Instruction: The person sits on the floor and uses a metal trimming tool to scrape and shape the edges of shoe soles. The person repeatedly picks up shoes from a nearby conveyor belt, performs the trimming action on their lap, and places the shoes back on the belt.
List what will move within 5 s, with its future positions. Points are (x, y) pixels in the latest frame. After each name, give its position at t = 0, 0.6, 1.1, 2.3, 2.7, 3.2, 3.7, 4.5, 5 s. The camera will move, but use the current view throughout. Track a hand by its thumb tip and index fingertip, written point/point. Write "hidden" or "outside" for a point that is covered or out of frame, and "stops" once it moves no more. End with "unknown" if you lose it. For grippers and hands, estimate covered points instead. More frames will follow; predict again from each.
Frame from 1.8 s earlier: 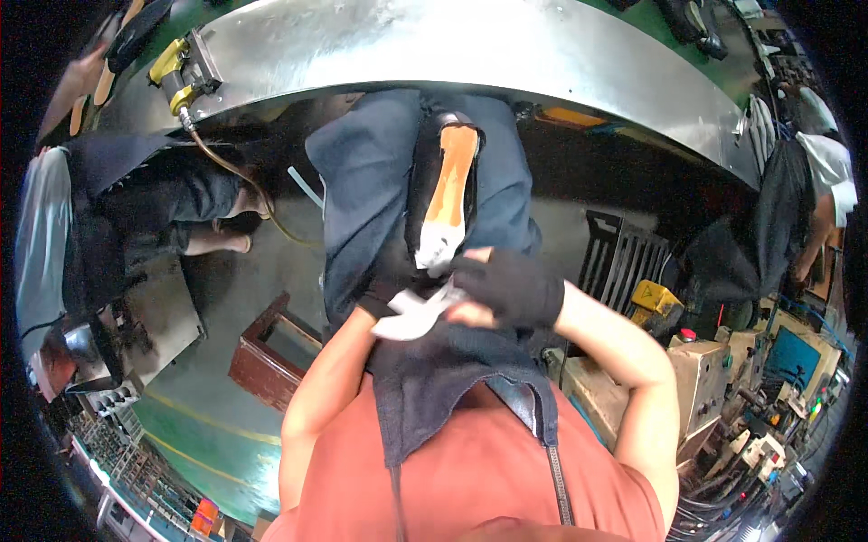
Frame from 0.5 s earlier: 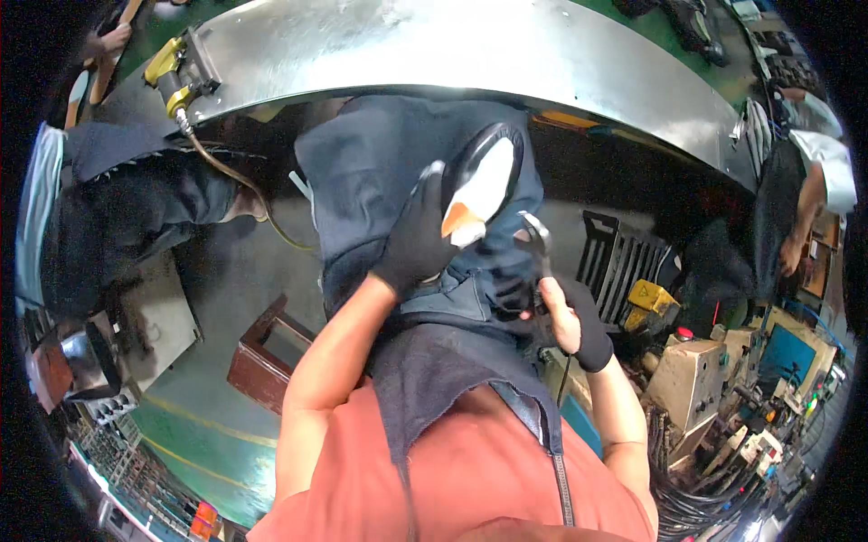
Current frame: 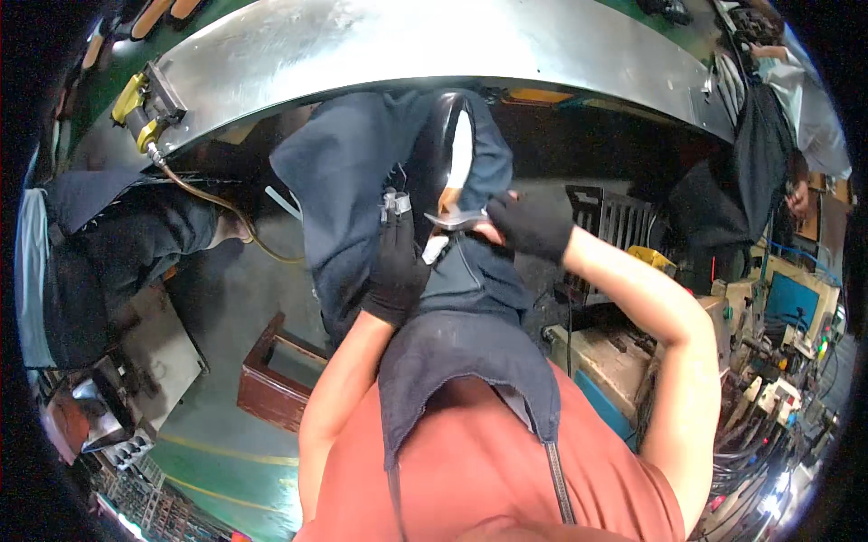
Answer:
metal lasting pliers: (468, 220) (396, 319) (463, 193) (493, 179) (472, 176) (491, 231) (477, 154) (494, 174) (486, 216)
black shoe with orange and white sole: (448, 169) (406, 169) (426, 181) (431, 179) (430, 179) (388, 63) outside stops
black shoe with orange and white sole: hidden outside outside outside outside outside outside (278, 68) (419, 186)
left hand: (435, 238)/(409, 201) (396, 183)/(380, 157) (404, 167)/(415, 152) (440, 202)/(409, 154) (451, 215)/(401, 145) (414, 34)/(388, 6) outside (204, 108)/(201, 78) (438, 130)/(439, 118)
right hand: (475, 234)/(497, 224) (447, 279)/(457, 260) (482, 210)/(496, 207) (510, 206)/(521, 210) (483, 196)/(483, 205) (499, 240)/(476, 271) (484, 151)/(466, 185) (505, 181)/(483, 205) (498, 243)/(479, 273)

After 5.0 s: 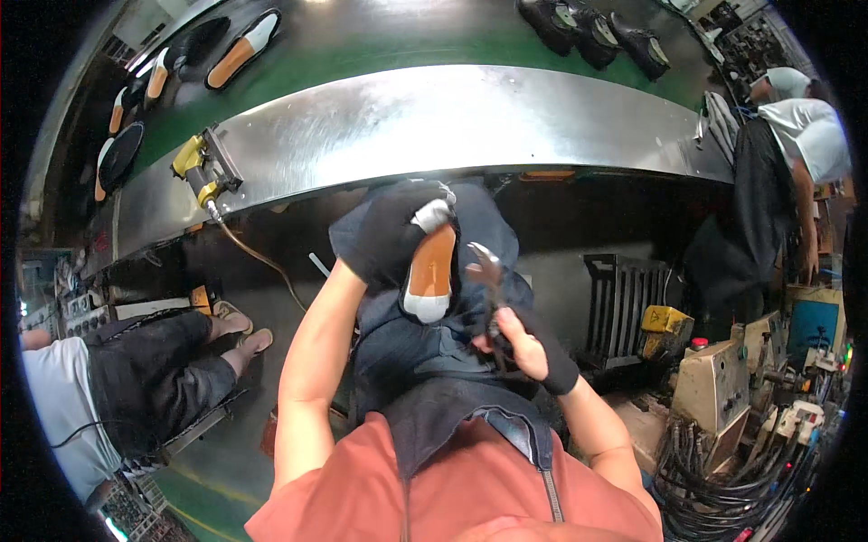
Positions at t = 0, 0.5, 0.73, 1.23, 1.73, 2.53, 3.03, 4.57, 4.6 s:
metal lasting pliers: (491, 285) (433, 255) (432, 259) (430, 276) (448, 265) (477, 248) (473, 271) (471, 330) (457, 339)
black shoe with orange and white sole: (431, 260) (425, 249) (424, 248) (429, 239) (434, 310) (441, 270) (447, 273) (437, 270) (438, 271)
left hand: (447, 216)/(449, 205) (405, 183)/(445, 206) (404, 190)/(443, 214) (424, 235)/(432, 214) (468, 369)/(430, 273) (442, 281)/(413, 250) (425, 244)/(423, 231) (436, 316)/(436, 300) (438, 317)/(437, 301)
right hand: (501, 307)/(487, 333) (441, 278)/(437, 291) (445, 286)/(434, 295) (437, 304)/(431, 312) (464, 394)/(445, 367) (487, 258)/(486, 274) (481, 269)/(499, 280) (488, 340)/(499, 339) (481, 351)/(491, 344)

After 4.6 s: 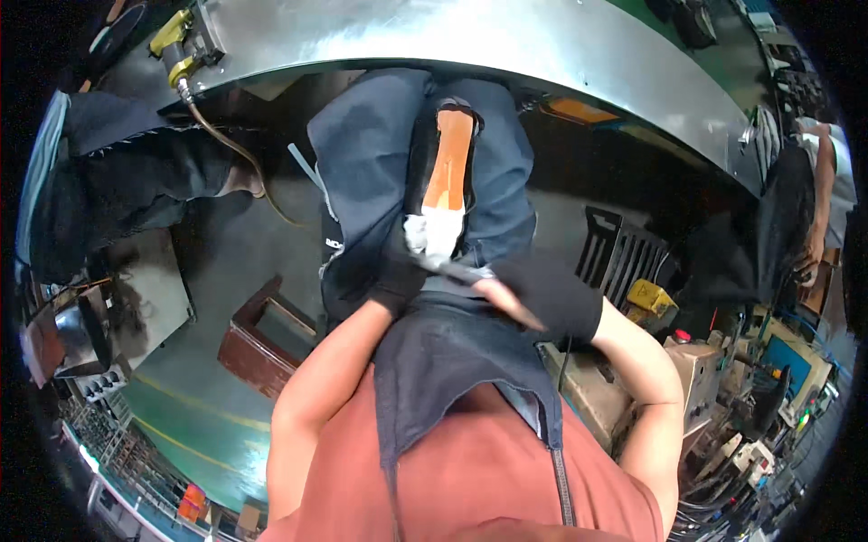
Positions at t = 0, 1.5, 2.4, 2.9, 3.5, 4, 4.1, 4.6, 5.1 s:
metal lasting pliers: (454, 271) (479, 210) (491, 198) (485, 191) (517, 187) (431, 289) (494, 210) (495, 199) (486, 186)
black shoe with orange and white sole: (445, 183) (459, 166) (464, 170) (464, 169) (458, 164) (454, 167) (455, 169) (462, 169) (464, 171)
left hand: (432, 237)/(433, 217) (441, 198)/(424, 164) (467, 215)/(433, 141) (466, 213)/(425, 147) (468, 157)/(436, 120) (426, 154)/(434, 139) (423, 142)/(437, 147) (470, 168)/(444, 123) (466, 188)/(439, 138)
right hand: (481, 292)/(492, 284) (496, 224)/(514, 226) (504, 201)/(493, 230) (507, 216)/(525, 215) (535, 208)/(558, 212) (469, 263)/(479, 248) (502, 239)/(507, 239) (519, 222)/(524, 216) (505, 220)/(505, 214)

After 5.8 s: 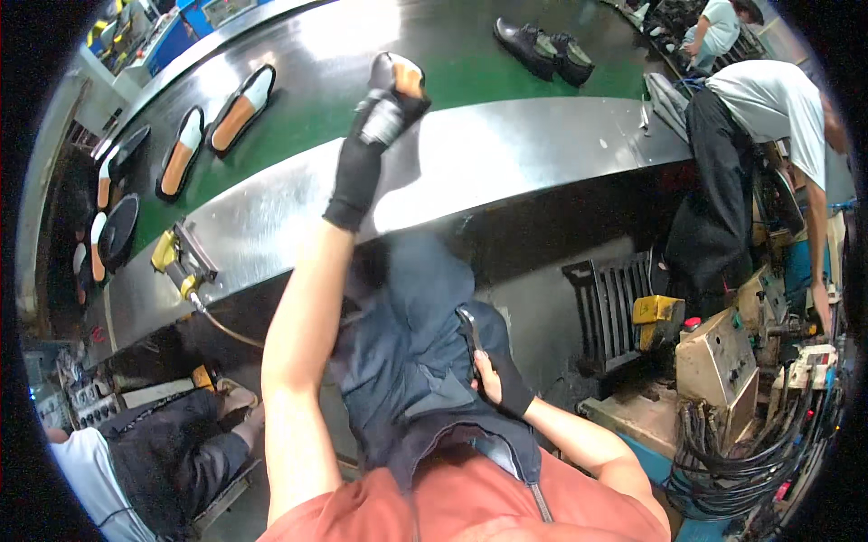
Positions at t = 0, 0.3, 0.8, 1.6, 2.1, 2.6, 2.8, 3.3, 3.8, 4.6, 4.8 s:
metal lasting pliers: (471, 333) (471, 333) (467, 341) hidden hidden (470, 320) (423, 327) (408, 315) (408, 328) (416, 319) (419, 316)
black shoe with orange and white sole: (397, 89) (418, 50) (418, 50) (418, 50) (418, 50) (418, 50) (418, 50) (418, 50) (418, 50) hidden hidden
black shoe with orange and white sole: (241, 108) (241, 108) (241, 108) (246, 100) (240, 140) (359, 335) (377, 321) (381, 318) (372, 324) (378, 357) (375, 324)
left hand: (396, 133)/(401, 115) (385, 291)/(375, 280) (279, 296)/(286, 294) (247, 128)/(219, 135) (240, 181)/(243, 171) (391, 299)/(384, 278) (368, 239)/(399, 248) (362, 256)/(390, 246) (350, 263)/(395, 266) (397, 348)/(391, 312) (354, 292)/(380, 283)
right hand: (475, 353)/(476, 372) (476, 350)/(474, 371) (472, 357)/(470, 373) (462, 315)/(460, 338) (468, 299)/(456, 330) (480, 348)/(469, 373) (445, 344)/(428, 363) (418, 341)/(417, 346) (419, 342)/(423, 366) (436, 414)/(424, 405) (434, 337)/(434, 364)

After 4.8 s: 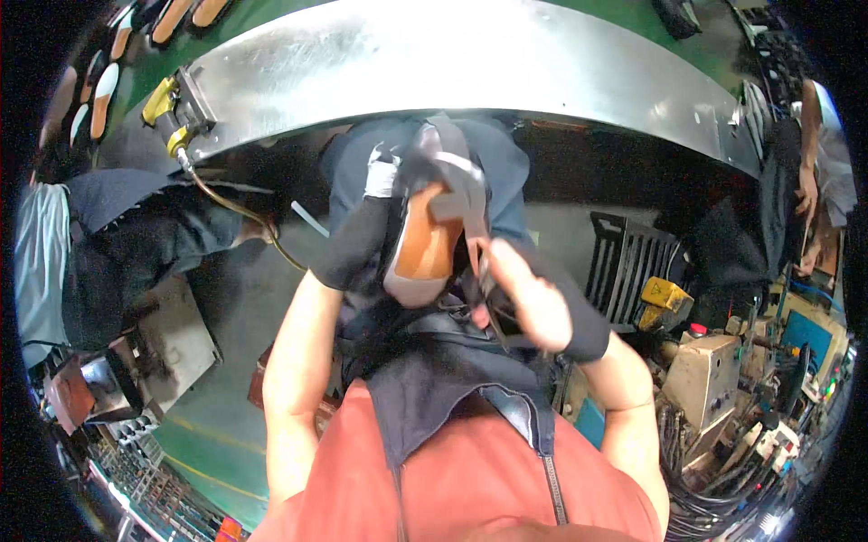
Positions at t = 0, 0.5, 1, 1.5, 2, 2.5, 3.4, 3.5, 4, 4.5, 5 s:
metal lasting pliers: (471, 224) (478, 232) (490, 244) (481, 260) (463, 284) (468, 264) (436, 318) (457, 274) (464, 288) (531, 270) (483, 253)
black shoe with orange and white sole: (427, 224) (453, 228) (459, 224) (447, 228) (455, 220) (450, 223) (460, 219) (458, 220) (465, 224) (476, 230) (470, 208)
left hand: (391, 170)/(424, 167) (455, 257)/(419, 217) (457, 210)/(432, 175) (427, 274)/(434, 247) (429, 261)/(431, 250) (440, 268)/(453, 257) (454, 280)/(442, 249) (469, 293)/(447, 252) (452, 299)/(427, 246) (465, 256)/(443, 212) (457, 273)/(439, 230)
right hand: (486, 256)/(470, 287) (493, 244)/(508, 253) (506, 244)/(523, 265) (494, 277)/(498, 286) (488, 295)/(498, 292) (489, 277)/(495, 276) (468, 316)/(487, 302) (471, 307)/(491, 294) (486, 307)/(501, 300) (539, 301)/(533, 313) (498, 272)/(519, 256)

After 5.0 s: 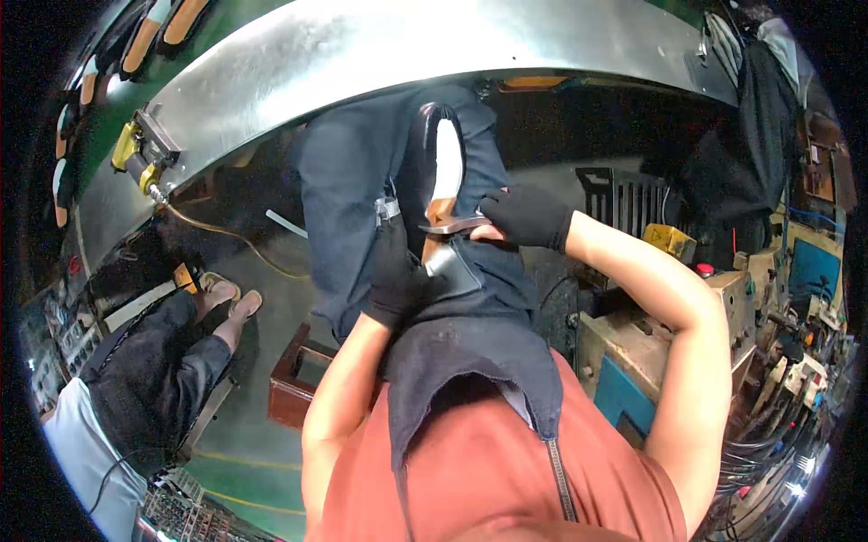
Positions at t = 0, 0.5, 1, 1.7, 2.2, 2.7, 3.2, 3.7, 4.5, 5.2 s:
metal lasting pliers: (458, 225) (426, 274) (459, 235) (450, 201) (457, 237) (438, 207) (502, 234) (467, 157) (463, 159) (480, 211)
black shoe with orange and white sole: (437, 183) (415, 179) (425, 187) (426, 186) (421, 190) (436, 189) (427, 205) outside stops
black shoe with orange and white sole: (186, 18) (186, 18) (186, 18) (186, 18) (186, 18) (186, 18) (186, 18) (186, 18) outside (392, 201)
left hand: (437, 250)/(410, 211) (413, 201)/(388, 172) (405, 210)/(390, 177) (410, 192)/(397, 170) (383, 183)/(394, 172) (448, 218)/(405, 165) (444, 227)/(394, 143) (418, 72)/(428, 51) (205, 16)/(219, 13) (413, 163)/(417, 134)
right hand: (477, 240)/(497, 220) (455, 289)/(471, 270) (477, 247)/(485, 250) (476, 215)/(493, 205) (475, 250)/(489, 235) (474, 234)/(488, 223) (506, 253)/(485, 275) (477, 162)/(462, 184) (472, 158)/(456, 184) (493, 241)/(479, 267)

